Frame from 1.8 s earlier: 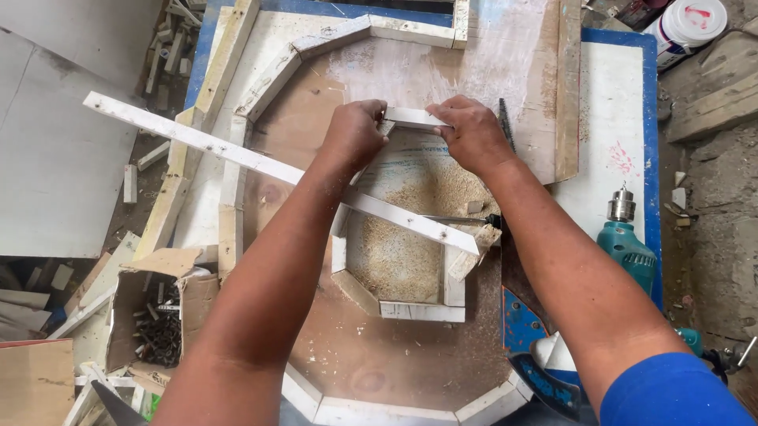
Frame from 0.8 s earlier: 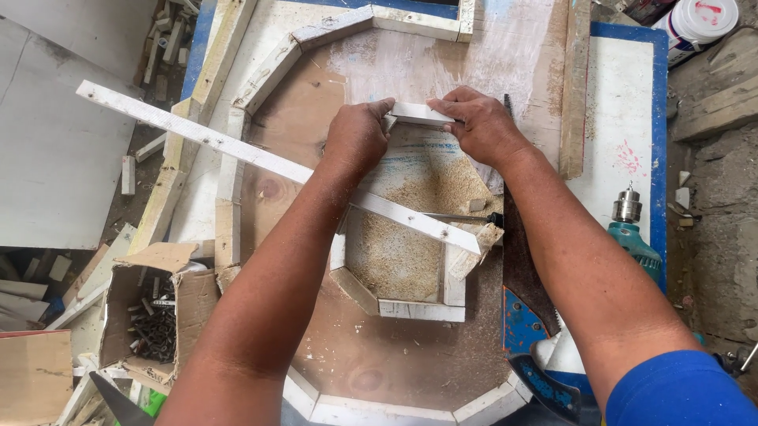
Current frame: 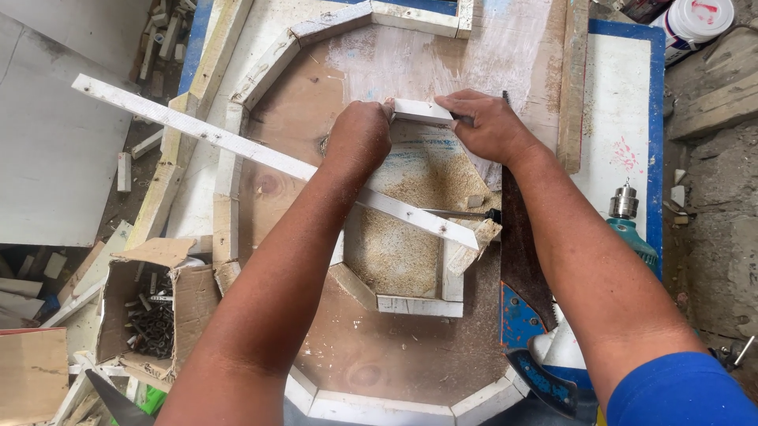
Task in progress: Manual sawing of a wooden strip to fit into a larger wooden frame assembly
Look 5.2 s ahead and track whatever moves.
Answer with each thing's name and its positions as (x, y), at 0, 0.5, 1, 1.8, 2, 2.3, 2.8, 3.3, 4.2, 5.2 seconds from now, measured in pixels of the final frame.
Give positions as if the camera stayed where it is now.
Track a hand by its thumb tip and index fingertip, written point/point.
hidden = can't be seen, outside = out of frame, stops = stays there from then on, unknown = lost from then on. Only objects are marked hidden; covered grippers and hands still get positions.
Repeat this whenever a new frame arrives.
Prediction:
hand saw with blue handle: (523, 275) (523, 275) (523, 275) (523, 275) (523, 275) (523, 275) (523, 275) (523, 275) (564, 244) (508, 166)
left hand: (385, 115)/(394, 111) (388, 111)/(393, 112) (384, 121)/(392, 108) (383, 133)/(382, 100) (383, 132)/(383, 99) (383, 124)/(401, 106) (423, 141)/(427, 114) (426, 139)/(432, 114) (431, 136)/(438, 105) (420, 140)/(427, 107)
right hand: (451, 120)/(435, 100) (441, 119)/(437, 103) (439, 120)/(434, 104) (440, 121)/(432, 105) (441, 119)/(432, 105) (439, 121)/(432, 105) (440, 121)/(437, 110) (504, 185)/(500, 155) (574, 313)/(599, 282) (574, 256)/(590, 225)

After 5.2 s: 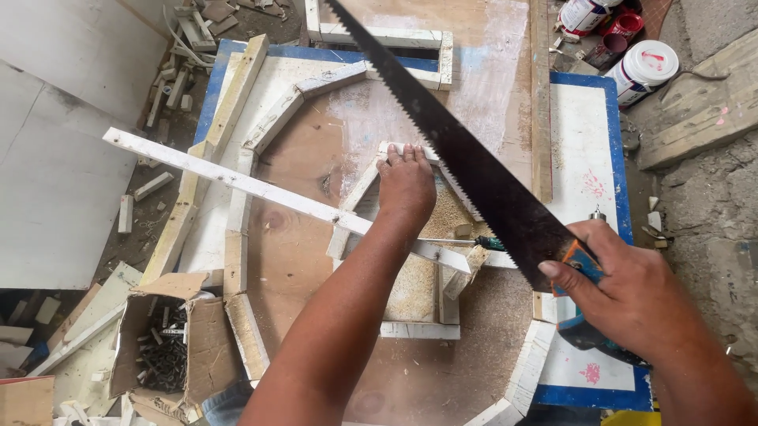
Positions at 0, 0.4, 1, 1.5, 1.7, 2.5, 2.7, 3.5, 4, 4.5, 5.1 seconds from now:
hand saw with blue handle: (488, 195) (472, 189) (453, 183) (417, 205) (408, 193) (431, 92) (426, 97) (418, 108) stops
right hand: (551, 270)/(563, 244) (539, 261)/(540, 229) (536, 251)/(535, 223) (520, 235)/(506, 214) (519, 212)/(506, 196) (507, 59)/(475, 58) (496, 58)/(460, 63) (479, 63)/(449, 67) (467, 57)/(443, 63) stops

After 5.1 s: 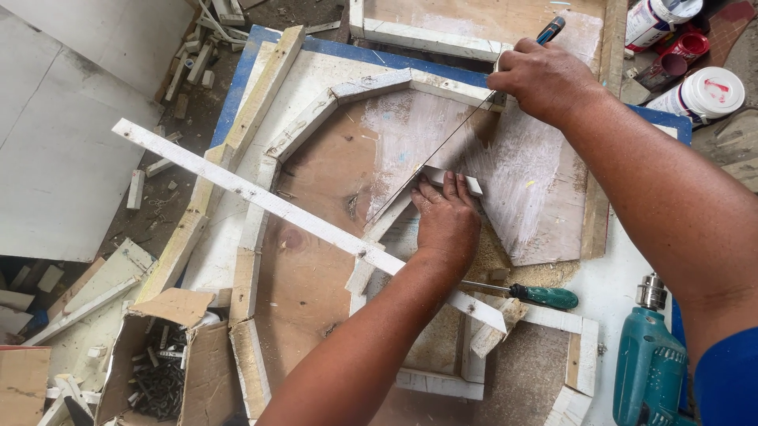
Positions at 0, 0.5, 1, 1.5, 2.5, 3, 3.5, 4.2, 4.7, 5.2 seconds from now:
short white wooden block: (451, 179) (452, 178) (451, 179) (450, 181) (451, 177) (443, 173) (473, 187) (419, 264) (467, 153) (497, 332)
hand saw with blue handle: (456, 130) (454, 131) (455, 130) (452, 134) (452, 133) (572, 59) outside (645, 416) (640, 407) (589, 377)
long white wooden strip with screws: (311, 225) (311, 225) (311, 225) (311, 225) (311, 225) (311, 225) (311, 225) (311, 225) (334, 193) (319, 207)
left hand: (456, 212)/(458, 177) (455, 213)/(458, 176) (454, 213)/(458, 176) (453, 213)/(458, 176) (454, 211)/(459, 175) (464, 206)/(465, 173) (479, 209)/(503, 196) (420, 321)/(442, 300) (485, 228)/(460, 226) (481, 343)/(474, 292)
right hand: (521, 83)/(497, 87) (517, 83)/(494, 87) (517, 82)/(492, 85) (516, 84)/(494, 89) (515, 89)/(491, 91) (630, 110)/(641, 117) outside/(711, 414) outside outside (608, 417)/(615, 377)

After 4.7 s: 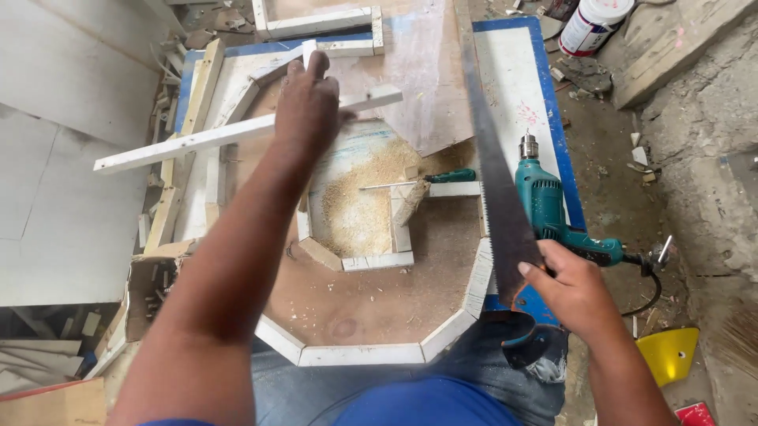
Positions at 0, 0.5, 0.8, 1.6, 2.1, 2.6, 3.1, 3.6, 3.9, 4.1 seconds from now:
short white wooden block: (310, 57) (398, 196) (395, 197) (397, 215) (396, 225) (394, 237) (401, 233) (404, 245) (398, 248) (396, 249)
hand saw with blue handle: (502, 207) (478, 210) (478, 218) (485, 221) stops
left hand: (353, 113)/(329, 113) (386, 205)/(374, 172) (385, 205)/(374, 170) (392, 233)/(386, 189) (384, 236)/(388, 215) (377, 239)/(393, 238) (410, 256)/(398, 221) (405, 260)/(407, 232) (386, 260)/(413, 236) (383, 262)/(411, 236)
right hand: (523, 265)/(516, 253) (493, 230)/(501, 207) (493, 271)/(506, 231) (499, 297)/(516, 265) stops

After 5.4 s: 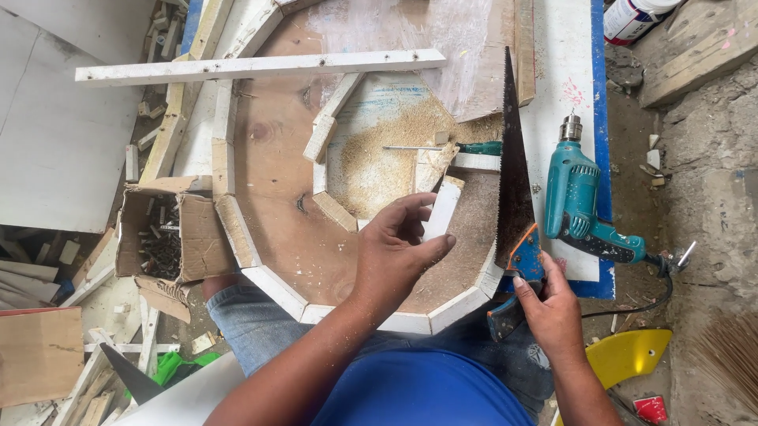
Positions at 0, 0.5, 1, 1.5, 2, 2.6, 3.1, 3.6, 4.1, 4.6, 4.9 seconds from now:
short white wooden block: (442, 213) (419, 172) (430, 161) (433, 161) stops
hand saw with blue handle: (515, 201) (516, 208) (519, 206) (469, 206) (476, 204) (464, 213) (465, 217) (466, 232) (469, 238) (469, 233) (454, 191)
left hand: (451, 240)/(436, 201) (413, 196)/(417, 178) (429, 157)/(414, 174) (434, 157)/(420, 174) (438, 165)/(424, 180) stops
right hand: (517, 280)/(536, 248) (527, 276)/(528, 267) (528, 307)/(539, 271) (488, 307)/(502, 265) (493, 306)/(510, 264) (488, 312)/(499, 269) (487, 316)/(497, 264) (496, 331)/(499, 281) (498, 339)/(503, 290) (497, 329)/(498, 285) (482, 289)/(481, 250)

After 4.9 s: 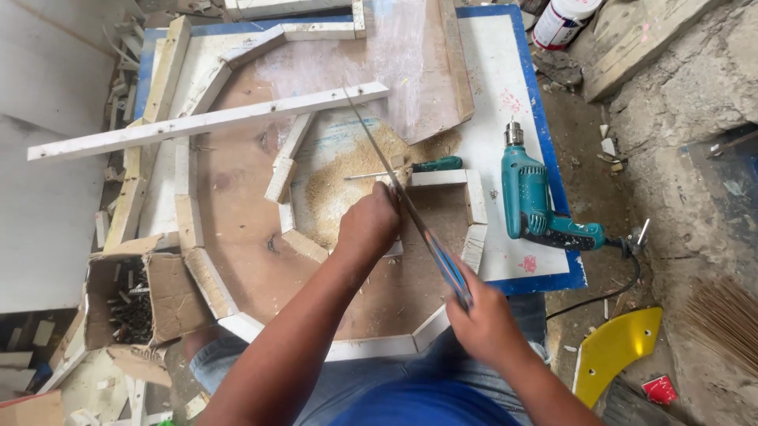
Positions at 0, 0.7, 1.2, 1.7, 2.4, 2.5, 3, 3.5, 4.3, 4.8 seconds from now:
short white wooden block: (392, 189) (392, 193) (390, 189) (389, 189) (391, 194) (392, 191) (390, 190) (404, 179) (391, 192) (387, 189)
hand saw with blue handle: (412, 211) (411, 212) (399, 192) (444, 273) (431, 251) (410, 203) (423, 236) (427, 190) (413, 196) (406, 201)
left hand: (393, 190)/(387, 207) (393, 191)/(387, 207) (391, 191)/(387, 207) (392, 189)/(386, 205) (394, 191)/(389, 209) (393, 190)/(388, 208) (391, 191)/(386, 209) (410, 202)/(395, 174) (392, 214)/(382, 191) (388, 180)/(384, 199)
right hand: (453, 301)/(447, 263) (450, 298)/(447, 258) (433, 272)/(431, 229) (473, 349)/(474, 307) (474, 334)/(473, 295) (450, 293)/(445, 259) (466, 324)/(459, 286) (454, 280)/(453, 244) (446, 281)/(447, 241) (430, 287)/(433, 246)

